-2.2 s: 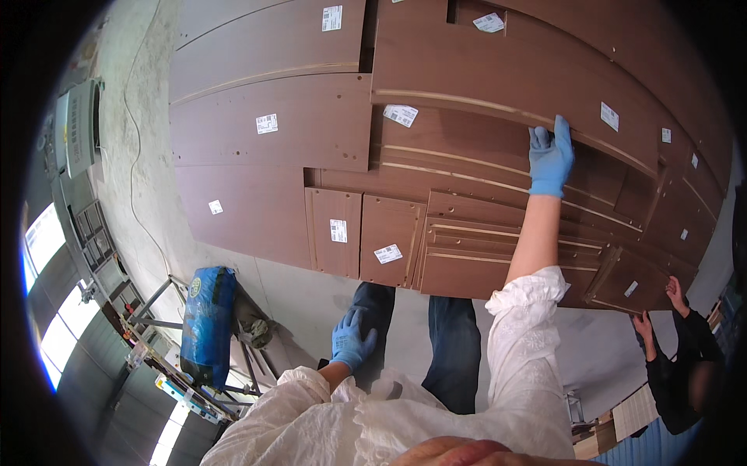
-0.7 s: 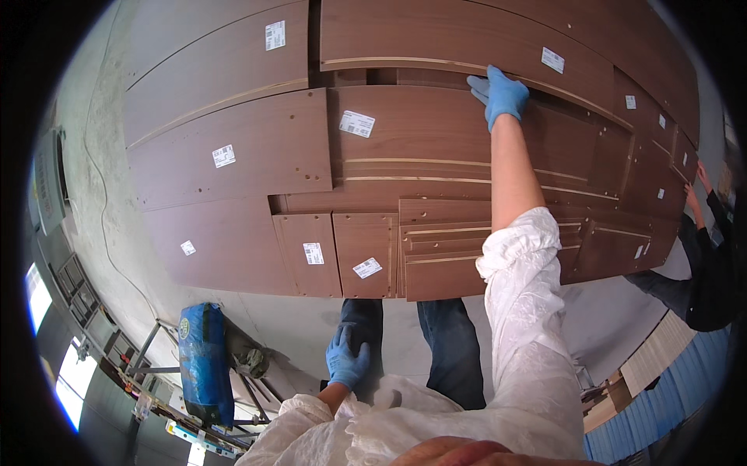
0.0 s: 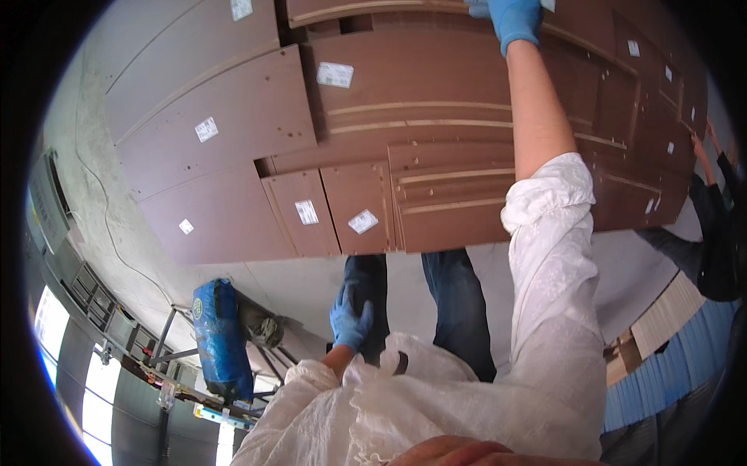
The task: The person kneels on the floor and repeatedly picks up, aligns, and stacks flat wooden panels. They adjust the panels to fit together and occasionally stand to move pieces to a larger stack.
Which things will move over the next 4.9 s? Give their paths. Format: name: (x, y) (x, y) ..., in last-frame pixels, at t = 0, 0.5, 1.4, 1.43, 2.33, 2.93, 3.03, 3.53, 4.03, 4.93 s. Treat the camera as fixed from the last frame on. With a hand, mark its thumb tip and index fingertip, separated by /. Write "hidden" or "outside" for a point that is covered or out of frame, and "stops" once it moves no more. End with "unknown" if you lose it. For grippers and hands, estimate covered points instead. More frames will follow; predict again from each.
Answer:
long brown grooved panel: (426, 3) outside stops
narrow brown grooved panel: (490, 221) (491, 218) (491, 214) (490, 214) (479, 210) (400, 220) (369, 226) (280, 225) (283, 215) (285, 227)
narrow brown panel with drilled holes: (467, 199) (490, 188) (490, 183) (489, 183) (478, 177) (395, 180) (358, 185) (274, 190) (279, 185) (265, 198)
wide brown grooved panel: (479, 178) (479, 178) (479, 178) (479, 178) (479, 178) (479, 178) (479, 178) (479, 178) (479, 178) (504, 208)
left hand: (368, 304)/(351, 285) (397, 243)/(379, 228) (407, 216)/(394, 211) (407, 215)/(394, 210) (384, 207)/(377, 201) (298, 224)/(295, 225) (267, 228)/(267, 223) (199, 223)/(206, 225) (192, 227)/(199, 232) (425, 214)/(380, 204)
right hand: outside (577, 199)/(583, 200) (564, 197)/(572, 199) (563, 197)/(572, 198) (560, 192)/(564, 198) (492, 195)/(505, 196) (463, 200)/(478, 199) (345, 217)/(364, 210) (427, 217)/(428, 210) (562, 193)/(579, 196)

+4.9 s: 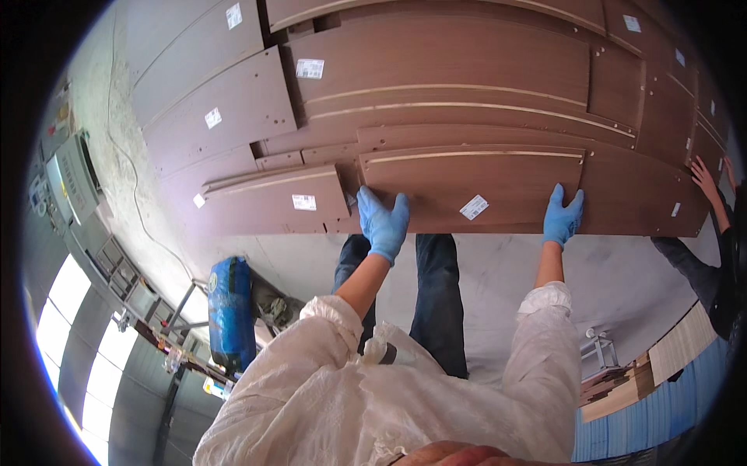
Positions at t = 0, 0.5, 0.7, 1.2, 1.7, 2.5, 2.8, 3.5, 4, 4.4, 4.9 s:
narrow brown grooved panel: (272, 200) (272, 200) (272, 200) (272, 200) (272, 200) (272, 200) (272, 200) (272, 200) (272, 200) (272, 200) (288, 203)
wide brown grooved panel: (476, 191) (472, 186) (469, 153) (417, 62) (408, 55) (402, 53) (405, 54) (409, 56) (404, 55) (403, 52) (394, 57)
left hand: (405, 197)/(363, 187) (394, 185)/(365, 183) (379, 151)/(356, 150) (330, 69)/(307, 76) (381, 98)/(335, 64) (370, 93)/(325, 58) unknown
right hand: (559, 185)/(582, 191) (570, 180)/(583, 189) (580, 156)/(587, 160) (537, 60)/(560, 71) (493, 92)/(534, 70) (479, 88)/(524, 67) unknown

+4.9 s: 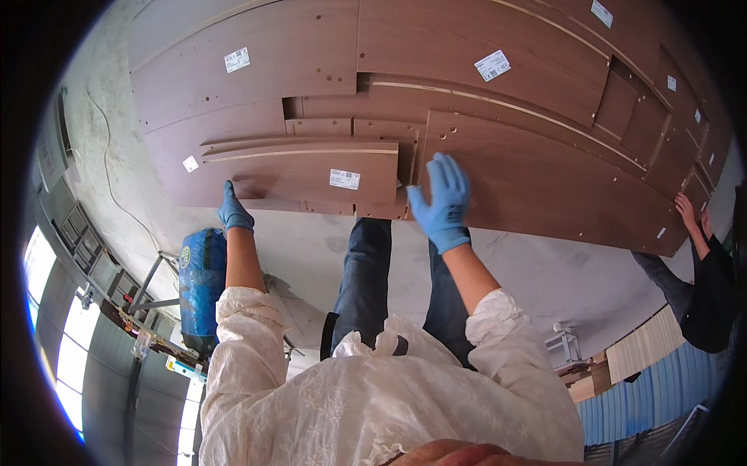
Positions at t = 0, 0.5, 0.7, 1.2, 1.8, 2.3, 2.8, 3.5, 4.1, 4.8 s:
narrow brown grooved panel: (296, 175) (298, 171) (295, 172) (294, 167) (318, 194) (526, 264) (638, 257) (673, 159) (680, 112) (682, 108)
left hand: (225, 175)/(230, 181) (238, 173)/(249, 178) (231, 174)/(233, 177) (216, 165)/(223, 168) (207, 190)/(219, 190) (302, 229)/(310, 206) (517, 202)/(495, 173) (571, 172)/(517, 155) (563, 171)/(512, 161) (560, 173)/(509, 164)
right hand: (415, 186)/(432, 160) (346, 187)/(324, 165) (341, 191)/(325, 155) (355, 174)/(398, 146) (421, 192)/(463, 170) (607, 258)/(620, 247) (622, 269)/(616, 252) (675, 167)/(670, 157) (679, 117)/(673, 108) (657, 98)/(671, 95)

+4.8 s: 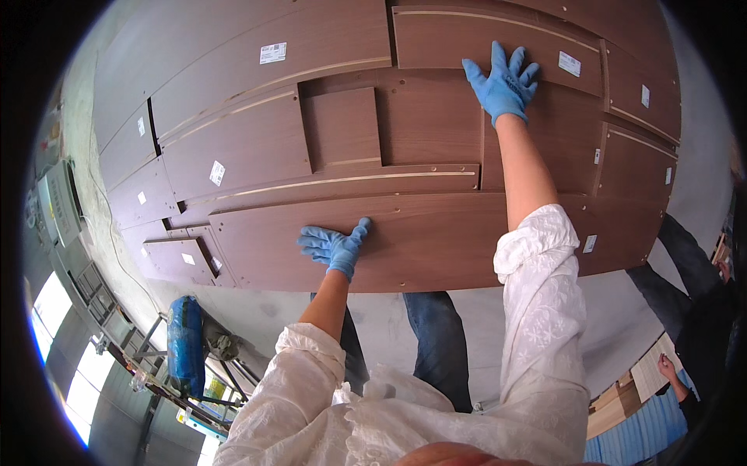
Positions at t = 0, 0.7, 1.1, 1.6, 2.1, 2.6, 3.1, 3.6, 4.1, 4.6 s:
narrow brown grooved panel: (508, 45) (505, 38) (504, 34) (491, 25) (501, 34) stops
narrow brown panel with drilled holes: (176, 260) (176, 260) (176, 260) (176, 260) (176, 260) (176, 261) (168, 268) (148, 244) (361, 211) (444, 160)

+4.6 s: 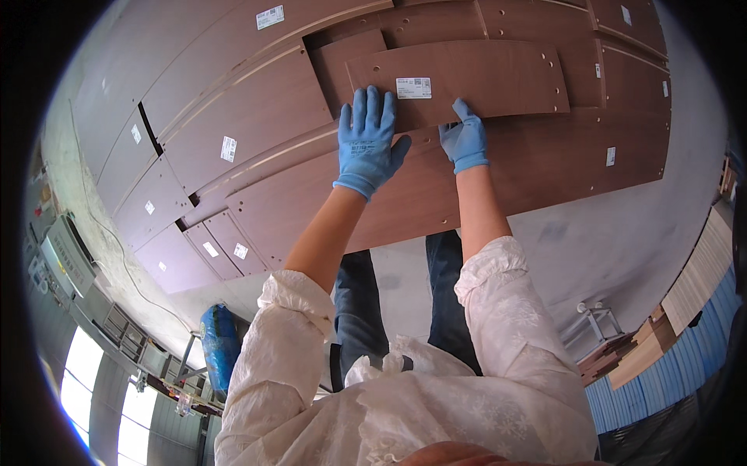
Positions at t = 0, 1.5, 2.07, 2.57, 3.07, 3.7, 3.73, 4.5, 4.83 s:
narrow brown panel with drilled holes: (465, 79) (434, 57) (422, 43) (419, 43) (416, 41) (433, 45) stops
left hand: (403, 137)/(390, 94) (389, 115)/(356, 78) unknown
right hand: (456, 101)/(458, 93) (513, 63)/(544, 59) (502, 46)/(533, 41) (498, 45)/(530, 40) (495, 43)/(530, 37) (478, 184)/(502, 168) (473, 206)/(495, 190) (393, 327)/(410, 306) (422, 338)/(427, 332)

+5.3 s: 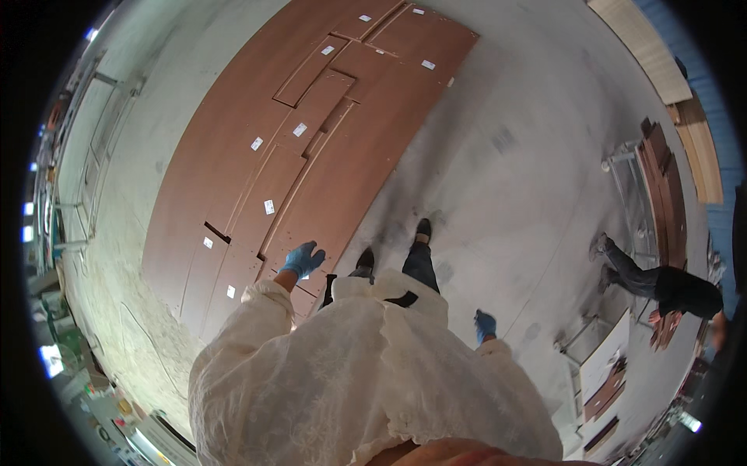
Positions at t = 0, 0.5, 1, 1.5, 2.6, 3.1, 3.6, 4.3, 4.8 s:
left hand: (324, 253)/(314, 243) (360, 276)/(353, 263) (407, 342)/(401, 332) (450, 389)/(455, 375) outside outside outside outside/(276, 459) outside
right hand: (471, 310)/(470, 315) (394, 373)/(399, 372) (351, 413)/(344, 409) (321, 400)/(316, 393) (285, 442)/(285, 436) outside outside outside outside

